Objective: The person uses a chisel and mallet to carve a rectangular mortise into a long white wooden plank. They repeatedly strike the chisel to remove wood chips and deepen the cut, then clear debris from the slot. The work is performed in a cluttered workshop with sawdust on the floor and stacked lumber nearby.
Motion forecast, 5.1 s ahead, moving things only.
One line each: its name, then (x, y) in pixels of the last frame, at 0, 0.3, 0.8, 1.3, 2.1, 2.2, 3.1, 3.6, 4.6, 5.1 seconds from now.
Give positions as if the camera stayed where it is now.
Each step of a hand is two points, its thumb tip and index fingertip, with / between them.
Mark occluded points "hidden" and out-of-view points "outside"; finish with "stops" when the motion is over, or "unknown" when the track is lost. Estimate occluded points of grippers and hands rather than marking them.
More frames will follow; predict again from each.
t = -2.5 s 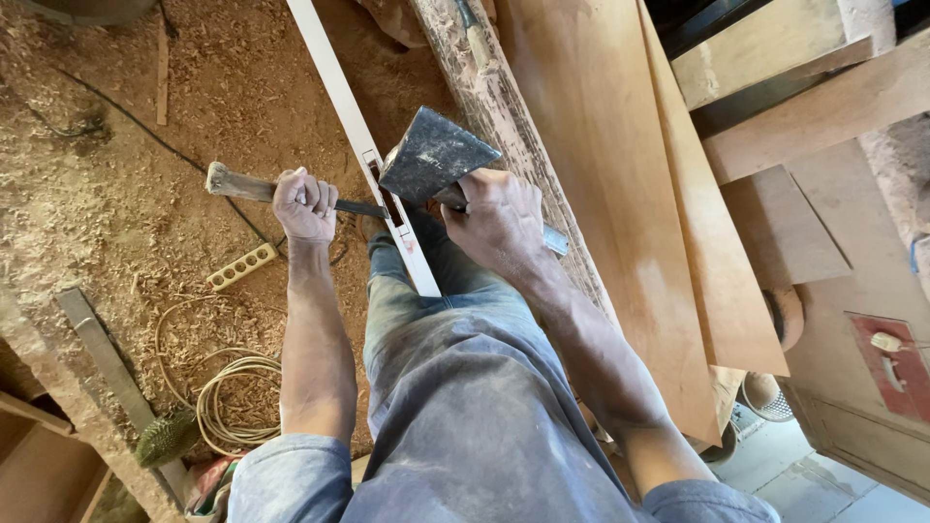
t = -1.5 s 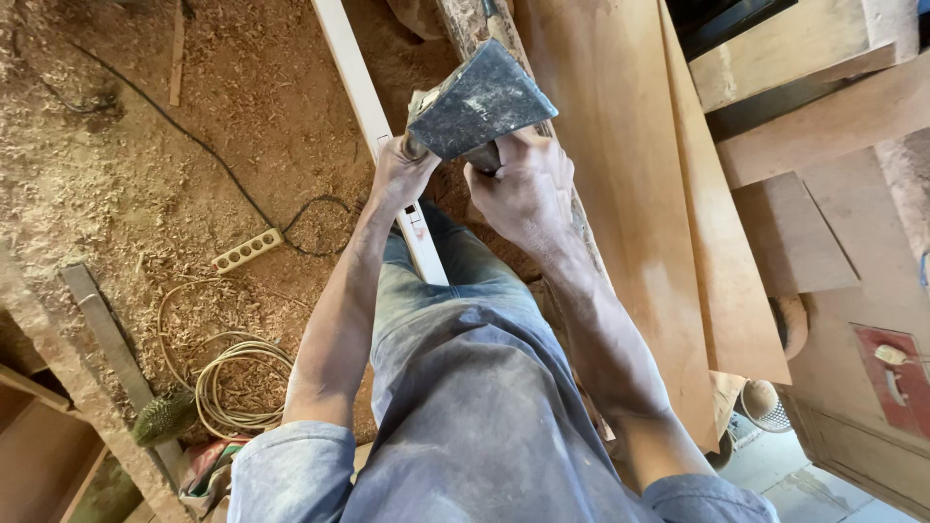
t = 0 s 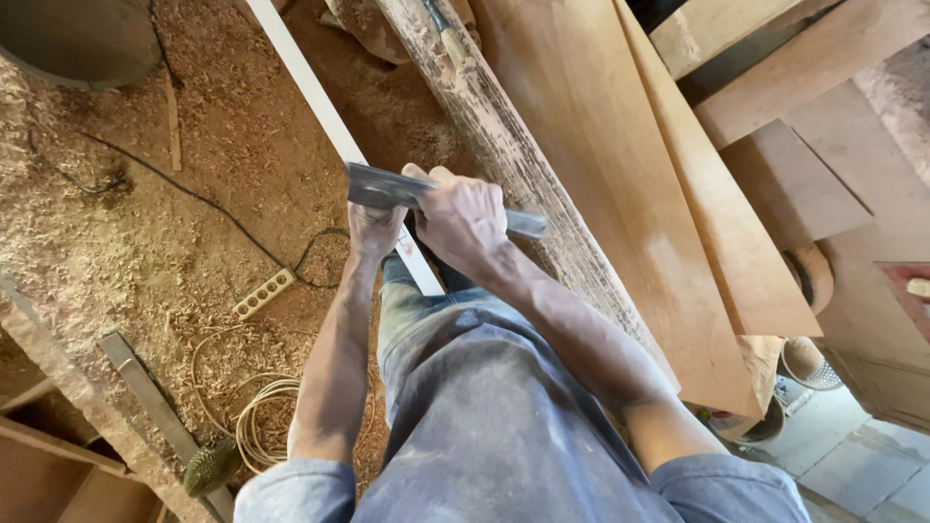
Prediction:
hatchet with dark steel head used as a mallet: (414, 193) (416, 191) (428, 196) (431, 176) (430, 164) (431, 168) (406, 229) (422, 226) (425, 209) (423, 206)
narrow chisel with wooden handle: (373, 212) (376, 209) (385, 212) (362, 176) (379, 195) (384, 206) (377, 214) (373, 219) (368, 186) (364, 206)
left hand: (408, 197)/(404, 191) (409, 202)/(413, 196) (415, 213)/(398, 230) (381, 181)/(383, 190) (405, 195)/(399, 212) (405, 203)/(404, 218) (407, 222)/(409, 221) (407, 226)/(407, 213) (396, 191)/(385, 206) (399, 217)/(403, 212)
right hand: (427, 195)/(414, 178) (432, 205)/(417, 182) (441, 208)/(433, 188) (435, 210)/(443, 199) (430, 200)/(439, 193) (426, 202)/(433, 194) (421, 223)/(410, 209) (432, 240)/(435, 223) (432, 231)/(445, 232) (431, 234)/(445, 235)

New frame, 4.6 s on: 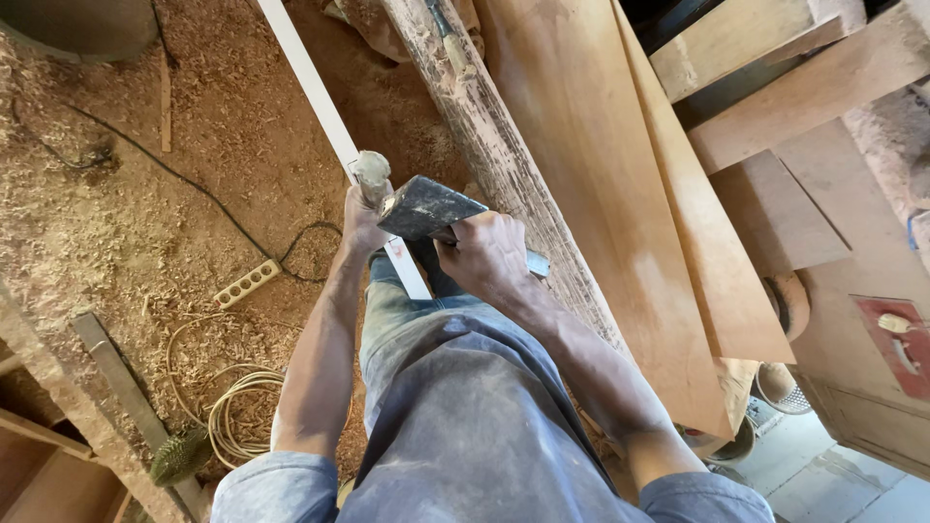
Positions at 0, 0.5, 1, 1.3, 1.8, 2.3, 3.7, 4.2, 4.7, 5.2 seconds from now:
hatchet with dark steel head used as a mallet: (433, 212) (430, 208) (426, 220) (422, 227) (412, 253) (423, 263) (573, 203) stops
narrow chisel with wooden handle: (373, 185) (368, 204) hidden hidden hidden hidden outside outside outside outside
left hand: (401, 192)/(389, 206) (402, 218)/(406, 213) (410, 221)/(412, 209) (412, 230)/(410, 221) (412, 242)/(408, 239) (412, 246)/(399, 252) (395, 22)/outside outside outside (472, 89)/(492, 52)
right hand: (437, 234)/(449, 236) (436, 237)/(450, 239) (427, 235)/(440, 228) (423, 236)/(423, 222) (423, 251)/(404, 232) (431, 267)/(417, 243) (541, 225)/(560, 221) (547, 232)/(567, 226) (550, 239)/(571, 227) (547, 243)/(568, 239)

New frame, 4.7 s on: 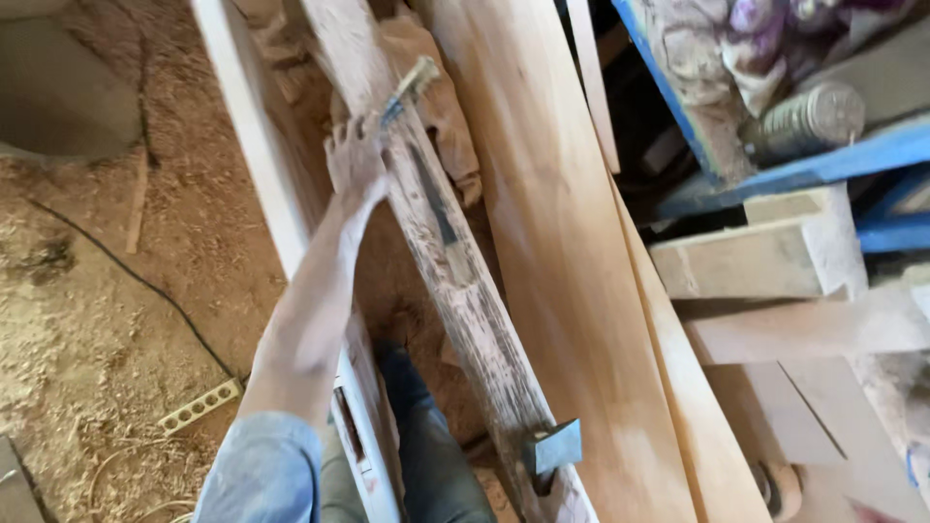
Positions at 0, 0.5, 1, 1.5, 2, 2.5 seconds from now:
hatchet with dark steel head used as a mallet: (552, 449) (552, 449) (533, 476) (520, 479) stops
narrow chisel with wooden handle: (397, 105) (379, 112) hidden hidden hidden hidden
wide chisel with pale wooden handle: (445, 225) (443, 216) (334, 259) (274, 398) (276, 395) (297, 388)
left hand: (380, 142)/(375, 102) (451, 283)/(476, 250) (372, 267)/(366, 245) (232, 379)/(273, 385) (232, 379)/(277, 384) (276, 368)/(301, 375)
right hand: (521, 457)/(546, 435) (518, 463)/(541, 451) (503, 482)/(522, 475) (494, 487)/(515, 490) (492, 492)/(512, 496) (496, 491)/(518, 491)

